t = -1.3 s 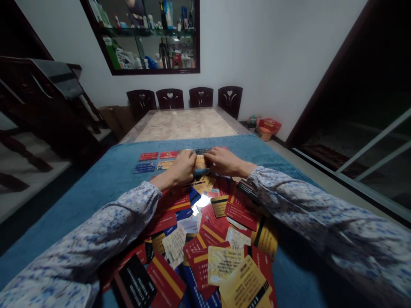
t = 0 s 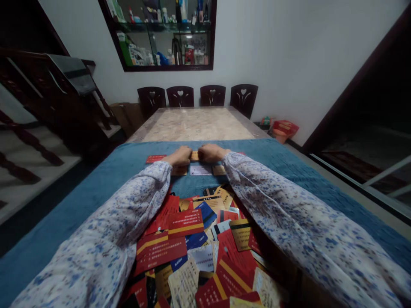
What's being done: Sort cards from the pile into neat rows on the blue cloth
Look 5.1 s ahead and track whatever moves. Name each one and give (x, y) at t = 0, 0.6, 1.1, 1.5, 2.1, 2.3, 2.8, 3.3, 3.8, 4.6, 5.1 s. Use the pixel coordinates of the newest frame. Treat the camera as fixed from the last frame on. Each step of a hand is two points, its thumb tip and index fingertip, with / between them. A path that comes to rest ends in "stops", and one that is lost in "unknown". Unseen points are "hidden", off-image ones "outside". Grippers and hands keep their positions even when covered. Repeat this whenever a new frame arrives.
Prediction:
gold card: (195, 156) (195, 157) (195, 157) (196, 157) (204, 158) stops
black card: hidden hidden hidden hidden hidden hidden (280, 211) (280, 211) (276, 209) (279, 203) (282, 196)
left hand: (185, 162)/(190, 158) (185, 162)/(191, 161) (185, 161)/(191, 161) (186, 161)/(191, 161) (198, 161)/(206, 156) (207, 163)/(215, 160) (238, 182)/(247, 180) (265, 209)/(270, 205) (267, 211)/(271, 210) (263, 201)/(274, 203) (264, 199)/(274, 201)
right hand: (204, 161)/(200, 157) (205, 161)/(199, 158) (206, 161)/(199, 158) (205, 160)/(200, 157) (221, 157)/(215, 153) (230, 159)/(225, 158) (259, 172)/(254, 171) (280, 195)/(272, 191) (279, 217)/(271, 208) (287, 206)/(273, 203) (291, 202)/(286, 200)

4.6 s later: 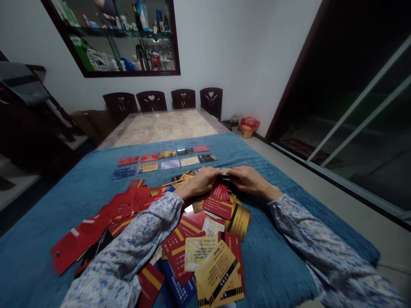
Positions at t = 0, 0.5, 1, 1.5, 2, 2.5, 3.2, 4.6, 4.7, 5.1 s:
black card: (226, 178) (226, 172) (225, 170) (223, 170) (223, 172) (220, 173) (219, 171) (192, 152) (190, 151) (186, 149)
left hand: (216, 179)/(224, 179) (215, 177)/(223, 178) (216, 176)/(221, 175) (215, 174)/(222, 173) (214, 171)/(222, 170) (210, 169)/(216, 171) (211, 177)/(218, 165) (186, 159)/(190, 154) (185, 158)/(189, 152) (180, 155)/(184, 152)
right hand: (232, 179)/(224, 179) (232, 175)/(229, 175) (228, 174)/(230, 173) (228, 172)/(227, 167) (230, 177)/(221, 165) (225, 179)/(218, 167) (226, 176)/(219, 163) (200, 157)/(194, 152) (199, 155)/(194, 152) (195, 153)/(190, 151)

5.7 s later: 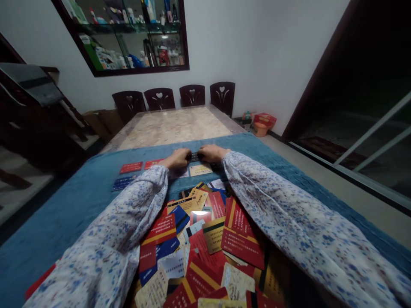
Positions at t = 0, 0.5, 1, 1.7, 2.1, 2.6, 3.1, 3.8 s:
left hand: (186, 162)/(191, 158) (186, 162)/(191, 159) (186, 162)/(192, 159) (189, 161)/(194, 158) (198, 164)/(203, 162) (214, 183)/(219, 182) (225, 211)/(251, 213) (236, 215)/(240, 208)
right hand: (203, 160)/(199, 157) (204, 159)/(199, 158) (204, 159)/(199, 158) (209, 156)/(204, 155) (218, 157)/(217, 159) (232, 174)/(230, 176) (243, 185)/(241, 189) (245, 200)/(243, 198)

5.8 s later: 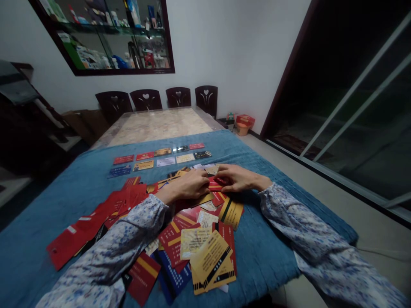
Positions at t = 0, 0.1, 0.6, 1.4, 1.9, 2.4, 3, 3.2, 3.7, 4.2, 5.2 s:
red card: (216, 185) (216, 185) (217, 182) (215, 173) (212, 172) (209, 169) (209, 168) (209, 168) (199, 168) (179, 170) (143, 167)
left hand: (209, 189)/(206, 190) (209, 189)/(206, 190) (208, 185)/(205, 190) (204, 178)/(211, 176) (201, 176)/(211, 170) (198, 172)/(207, 164) (197, 175)/(206, 160) (198, 172)/(205, 161) (192, 174)/(194, 167) (172, 178)/(176, 169) (134, 177)/(138, 170)

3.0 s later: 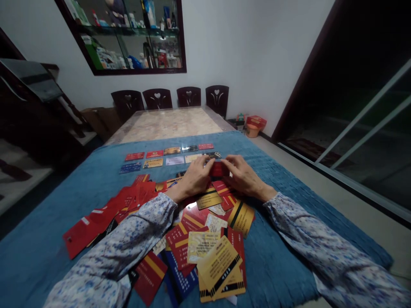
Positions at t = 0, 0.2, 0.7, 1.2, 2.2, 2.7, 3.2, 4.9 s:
red card: (219, 169) (219, 169) (206, 169) (184, 170) (148, 163) (136, 158) (132, 158) (132, 158)
left hand: (206, 175)/(216, 161) (207, 173)/(214, 162) (201, 174)/(204, 168) (180, 176)/(185, 169) (143, 174)/(148, 167) (133, 166)/(138, 160) (128, 164)/(133, 158) unknown
right hand: (226, 174)/(218, 161) (225, 174)/(218, 162) (216, 174)/(207, 164) (196, 176)/(191, 169) (161, 168)/(160, 166) (149, 162)/(148, 160) (144, 160)/(143, 159) (144, 161)/(141, 159)

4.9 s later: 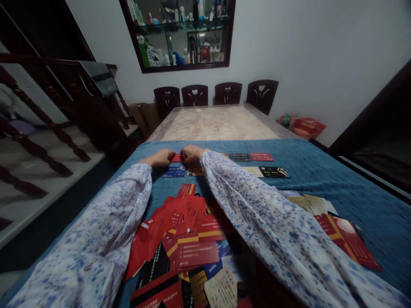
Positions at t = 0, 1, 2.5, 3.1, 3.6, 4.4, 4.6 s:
red card: (176, 158) hidden (186, 159) stops
dark red card with white text: hidden hidden (310, 222) (312, 222) (312, 205) (305, 202) (307, 205)
right hand: (185, 162)/(182, 158) (224, 157)/(223, 158) (329, 230)/(314, 214) (331, 238)/(315, 224) (328, 211)/(311, 207) (327, 210)/(312, 198) (326, 210)/(317, 199)

